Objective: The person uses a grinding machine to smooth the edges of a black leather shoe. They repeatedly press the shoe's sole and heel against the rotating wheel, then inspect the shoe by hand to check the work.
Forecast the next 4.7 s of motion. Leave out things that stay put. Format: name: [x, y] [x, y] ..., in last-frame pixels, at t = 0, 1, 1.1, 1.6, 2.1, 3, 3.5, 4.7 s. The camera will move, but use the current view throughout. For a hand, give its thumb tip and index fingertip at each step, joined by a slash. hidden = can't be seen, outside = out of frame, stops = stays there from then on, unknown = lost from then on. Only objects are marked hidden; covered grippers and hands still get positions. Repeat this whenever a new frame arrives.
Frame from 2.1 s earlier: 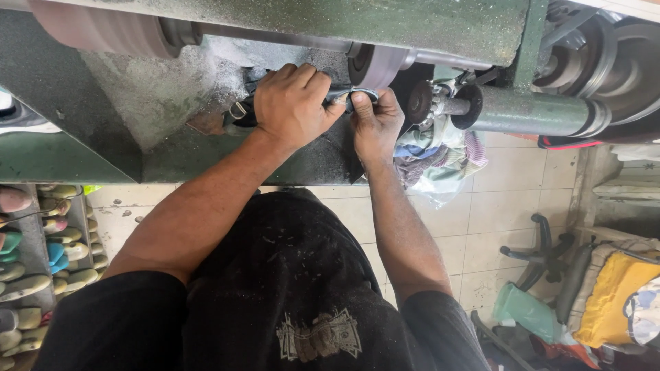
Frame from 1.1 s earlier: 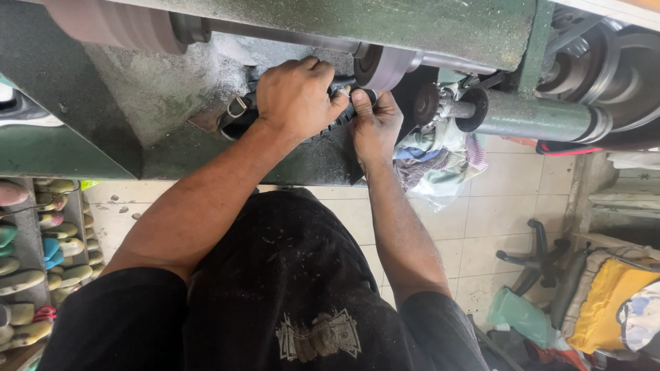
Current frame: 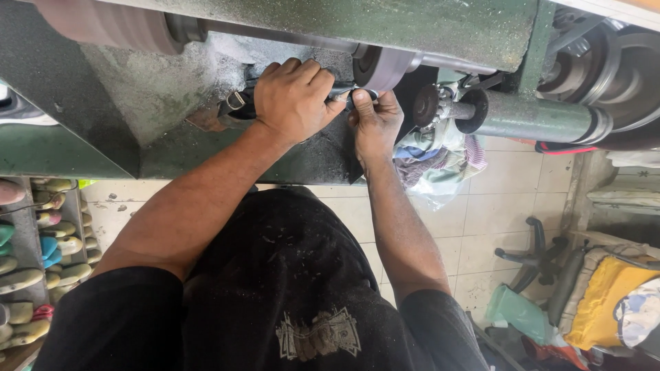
black leather buckle sandal: [308, 100] [310, 100] [308, 100] [300, 103] [306, 102] [323, 124] [325, 136] [324, 119]
left hand: [338, 89]/[320, 88] [340, 88]/[321, 88] [336, 90]/[321, 88] [328, 91]/[311, 87] [339, 91]/[321, 91] [337, 104]/[312, 102] [341, 103]/[317, 106] [345, 94]/[328, 86]
right hand: [357, 90]/[363, 102] [359, 91]/[368, 100] [359, 90]/[368, 100] [349, 92]/[360, 102] [360, 93]/[370, 101] [352, 104]/[365, 100] [362, 100]/[368, 94] [365, 98]/[370, 101]

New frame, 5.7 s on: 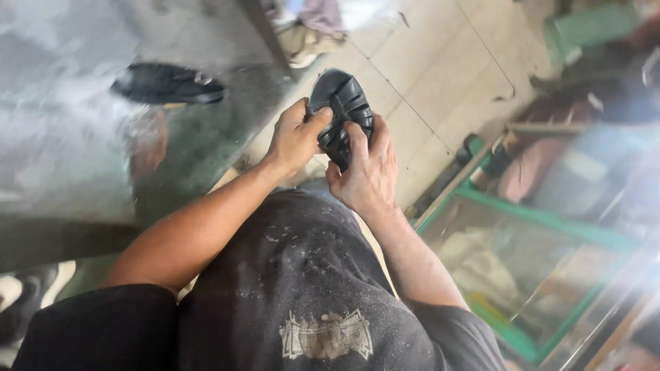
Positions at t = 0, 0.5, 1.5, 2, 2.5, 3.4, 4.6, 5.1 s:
black leather buckle sandal: [340, 115] [475, 254] outside outside outside outside outside outside
left hand: [332, 109]/[331, 116] [477, 206]/[465, 219] [533, 353]/[540, 353] outside outside outside outside outside
right hand: [333, 166]/[350, 123] [460, 294]/[490, 278] outside outside outside outside outside outside

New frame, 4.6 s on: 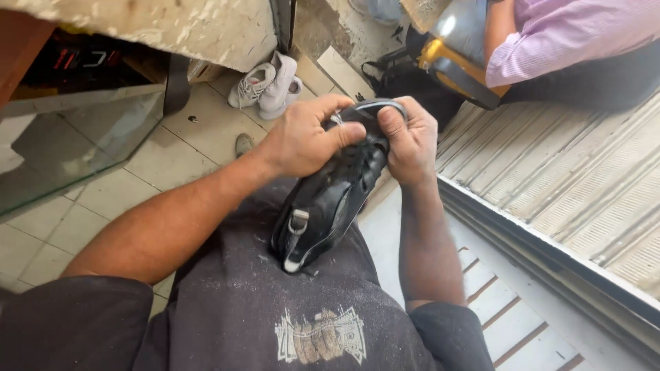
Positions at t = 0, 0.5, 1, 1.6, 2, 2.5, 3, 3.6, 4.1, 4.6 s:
black leather buckle sandal: [335, 191] [344, 133] [337, 150] [310, 139] [296, 144] [302, 144] [310, 163] [318, 156] [323, 183] [307, 215]
left hand: [364, 125]/[359, 111] [324, 182]/[304, 116] [289, 184]/[284, 141] [252, 142]/[258, 124] [235, 134]/[251, 126] [252, 153]/[249, 130] [269, 223]/[250, 167] [260, 185]/[252, 162] [244, 244]/[226, 202] [239, 238]/[269, 268]
right hand: [382, 106]/[378, 115] [393, 102]/[380, 109] [404, 129]/[388, 127] [379, 129]/[374, 138] [364, 137]/[362, 150] [372, 141]/[371, 148] [385, 138]/[368, 129] [390, 131]/[374, 112] [440, 150]/[423, 115] [394, 196]/[393, 176]

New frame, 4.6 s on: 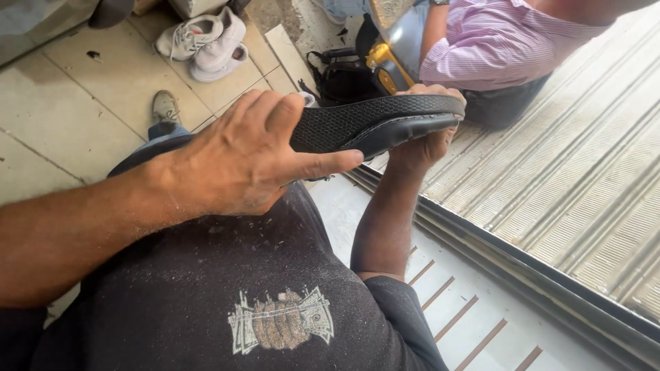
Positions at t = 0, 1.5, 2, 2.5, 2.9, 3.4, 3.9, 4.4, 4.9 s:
black leather buckle sandal: [371, 126] [306, 104] [310, 109] [314, 124] [278, 147] [233, 180] [154, 230] outside outside
left hand: [286, 148]/[363, 157] [244, 169]/[261, 96] [249, 170]/[273, 100] [251, 172]/[286, 123] [203, 168]/[248, 155] [170, 202]/[210, 192] [160, 305]/[129, 240] unknown
right hand: [447, 118]/[442, 104] [351, 55]/[376, 32] [362, 62]/[373, 44] [365, 93]/[377, 73] [333, 153]/[342, 116] [271, 186]/[286, 150] [156, 201]/[165, 166] outside unknown

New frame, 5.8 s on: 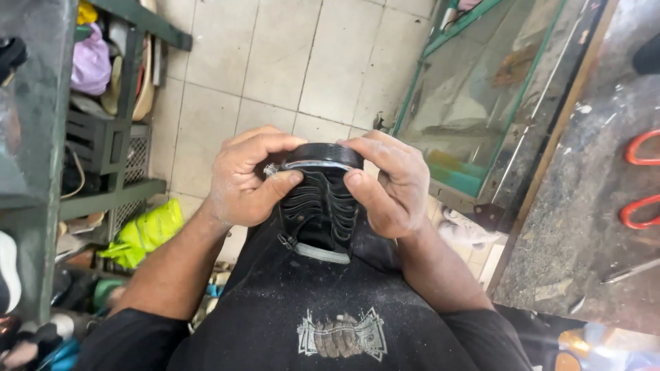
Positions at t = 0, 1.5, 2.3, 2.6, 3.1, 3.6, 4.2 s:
black leather buckle sandal: [321, 203] [225, 154] [247, 203] [257, 200] [290, 181] [302, 173] [349, 109]
left hand: [305, 171]/[304, 145] [251, 106]/[267, 87] [260, 168]/[285, 145] [283, 169]/[306, 145] [328, 133]/[339, 120] [331, 121]/[338, 116] [298, 141]/[305, 81]
right hand: [348, 174]/[338, 150] [258, 131]/[272, 99] [276, 193]/[299, 163] [297, 183]/[318, 155] [357, 132]/[361, 120] [352, 116]/[355, 117] [416, 116]/[411, 119]

